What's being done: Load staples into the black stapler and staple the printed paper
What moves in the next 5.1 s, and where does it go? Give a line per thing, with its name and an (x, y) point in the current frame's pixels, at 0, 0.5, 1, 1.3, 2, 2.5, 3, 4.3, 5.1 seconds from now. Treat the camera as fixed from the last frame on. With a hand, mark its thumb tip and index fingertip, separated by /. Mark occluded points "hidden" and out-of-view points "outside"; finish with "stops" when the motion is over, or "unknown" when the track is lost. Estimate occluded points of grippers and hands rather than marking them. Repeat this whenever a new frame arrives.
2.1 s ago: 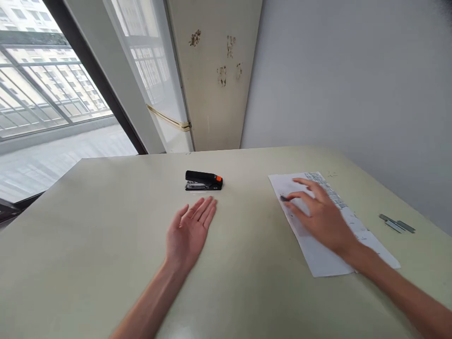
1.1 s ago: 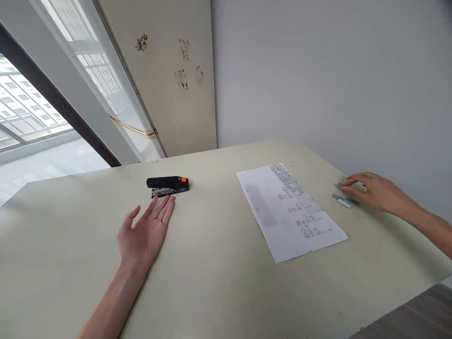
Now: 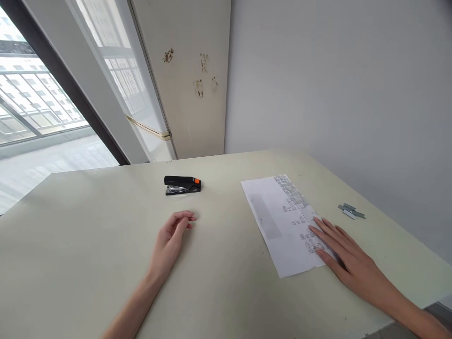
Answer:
black stapler with orange button: (183, 185) (183, 185) (183, 185) (183, 185) (183, 185) (183, 185) (183, 185) (264, 225) (261, 225)
printed white paper: (286, 223) (232, 256) (208, 263) (187, 261) (176, 259) stops
left hand: (189, 217)/(193, 217) (215, 243)/(216, 229) (196, 243)/(195, 225) (194, 239)/(189, 220) (176, 235)/(174, 213) (177, 236)/(175, 213) (177, 219)/(177, 206) (262, 229)/(258, 222) (242, 236)/(239, 229)
right hand: (318, 254)/(310, 227) (284, 301)/(270, 263) (259, 265)/(245, 236) (238, 267)/(221, 243) (240, 246)/(227, 234) (248, 238)/(239, 239) (253, 240)/(256, 249) (277, 196)/(273, 199) (266, 197)/(262, 201)

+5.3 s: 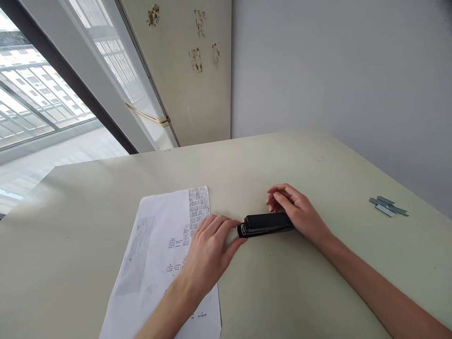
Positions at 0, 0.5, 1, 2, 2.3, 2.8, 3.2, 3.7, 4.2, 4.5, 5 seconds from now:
black stapler with orange button: (266, 224) (266, 222) (265, 222) (165, 173) (163, 176) (162, 176) (163, 175) (202, 184) (268, 217) (264, 217) (262, 218)
bunch of staple strips: (388, 206) (388, 206) (377, 201) (202, 175) (196, 177) stops
left hand: (244, 237)/(242, 228) (244, 234)/(245, 225) (244, 239)/(244, 218) (160, 176)/(160, 173) (160, 179)/(158, 176) (162, 176)/(151, 165) (167, 175)/(160, 170) (203, 189)/(197, 179) (269, 221)/(265, 207) (253, 228)/(247, 215) (241, 224)/(239, 221)
right hand: (273, 190)/(268, 195) (276, 188)/(271, 191) (355, 198)/(367, 184) (200, 176)/(195, 171) (185, 172)/(185, 165) (249, 187)/(243, 184) (251, 188)/(246, 187) (260, 181)/(254, 184) (268, 178)/(261, 185) (264, 183)/(257, 191) (261, 188)/(254, 201)

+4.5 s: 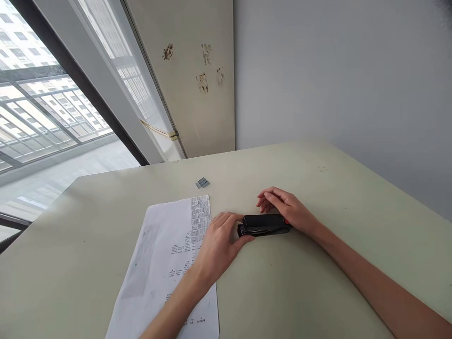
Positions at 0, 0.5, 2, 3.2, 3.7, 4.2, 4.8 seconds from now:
black stapler with orange button: (265, 225) (263, 225) (271, 235) stops
silver staple strip: hidden hidden hidden (191, 192) (188, 189) (195, 220) (196, 232)
left hand: (254, 236)/(248, 223) (243, 232)/(241, 228) (204, 189)/(198, 180) (194, 194)/(189, 191) (187, 188)/(184, 191) (191, 218)/(188, 225) (192, 229)/(190, 231)
right hand: (264, 192)/(259, 199) (262, 197)/(256, 209) (259, 213)/(264, 222) stops

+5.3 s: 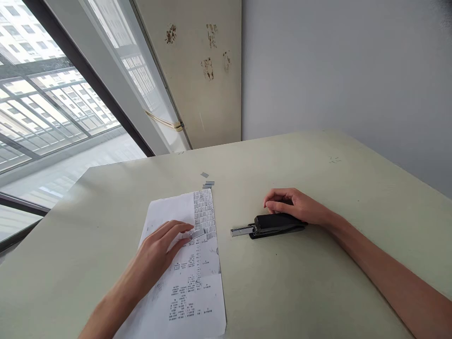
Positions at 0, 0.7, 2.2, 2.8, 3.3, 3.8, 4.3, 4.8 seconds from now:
black stapler with orange button: (278, 225) (278, 224) (279, 225) (276, 228) (272, 234) (271, 237) (269, 241) (260, 246)
printed white paper: (177, 259) (177, 259) (177, 259) (177, 259) (187, 276) (213, 278) (213, 287) (223, 282)
silver staple strip: (197, 234) (225, 230) hidden hidden hidden hidden hidden hidden
left hand: (189, 238)/(194, 232) (222, 232)/(226, 230) (260, 234)/(251, 234) (209, 200)/(204, 198) (192, 202)/(187, 209) (214, 202)/(208, 208) (228, 242)/(230, 236) (258, 306)/(264, 264)
right hand: (265, 203)/(268, 210) (266, 203)/(267, 210) (280, 179)/(268, 197) (267, 196)/(264, 206) (255, 214)/(248, 206) (255, 219)/(245, 198) (252, 209)/(244, 194) (233, 222)/(230, 204)

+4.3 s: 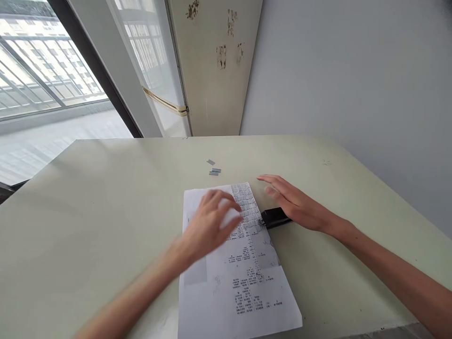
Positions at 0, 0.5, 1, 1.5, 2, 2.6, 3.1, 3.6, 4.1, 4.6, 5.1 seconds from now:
black stapler with orange button: (278, 218) (271, 222) (267, 222) (266, 223) (267, 224) (269, 222) (284, 214) (324, 192) (313, 177) (265, 180) (251, 197)
printed white paper: (230, 253) (233, 253) (234, 252) (235, 253) (235, 253) (235, 253) (222, 259) (294, 245) (364, 220) (352, 220) (352, 220)
left hand: (241, 218)/(241, 214) (265, 271)/(270, 238) (268, 268)/(271, 236) (268, 268)/(270, 236) (268, 269)/(271, 235) (264, 271)/(268, 239) (194, 277)/(199, 236) (275, 260)/(274, 223) (339, 223)/(340, 200) (229, 202)/(227, 215) (216, 191)/(216, 202)
right hand: (266, 190)/(255, 179) (249, 200)/(240, 187) (247, 201)/(241, 190) (247, 204)/(241, 193) (246, 206)/(239, 195) (253, 198)/(241, 186) (288, 219)/(284, 210) (328, 194)/(325, 189) (316, 180)/(314, 174) (263, 183)/(263, 176) (267, 181)/(255, 185)

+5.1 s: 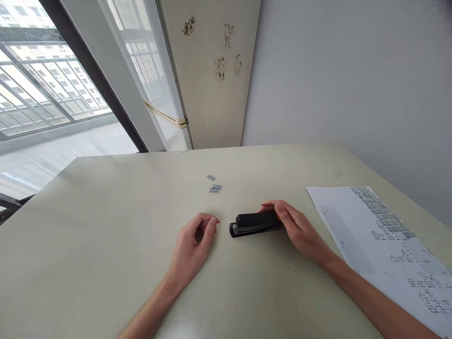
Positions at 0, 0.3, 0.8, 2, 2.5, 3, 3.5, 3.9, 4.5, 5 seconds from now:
black stapler with orange button: (257, 223) (256, 223) (258, 225) (245, 260) (264, 254) (266, 244) (268, 229) (260, 227) (179, 198) (182, 196)
silver staple strip: hidden hidden hidden (206, 226) (202, 185) (200, 189) stops
left hand: (217, 219)/(218, 230) (196, 209)/(199, 217) (198, 207)/(210, 208) (200, 229)/(199, 206) (201, 189)/(206, 180) (183, 186)/(187, 181) (241, 248)/(243, 222) (235, 246)/(241, 225) (157, 202)/(158, 200) (173, 210)/(174, 206)
right hand: (275, 206)/(261, 208) (276, 205)/(265, 206) (259, 231)/(258, 223) (242, 246)/(235, 254) (266, 250)/(255, 244) (269, 244)/(261, 234) (269, 234)/(265, 221) (258, 230)/(255, 218) (180, 202)/(179, 192) (320, 262)/(315, 242)

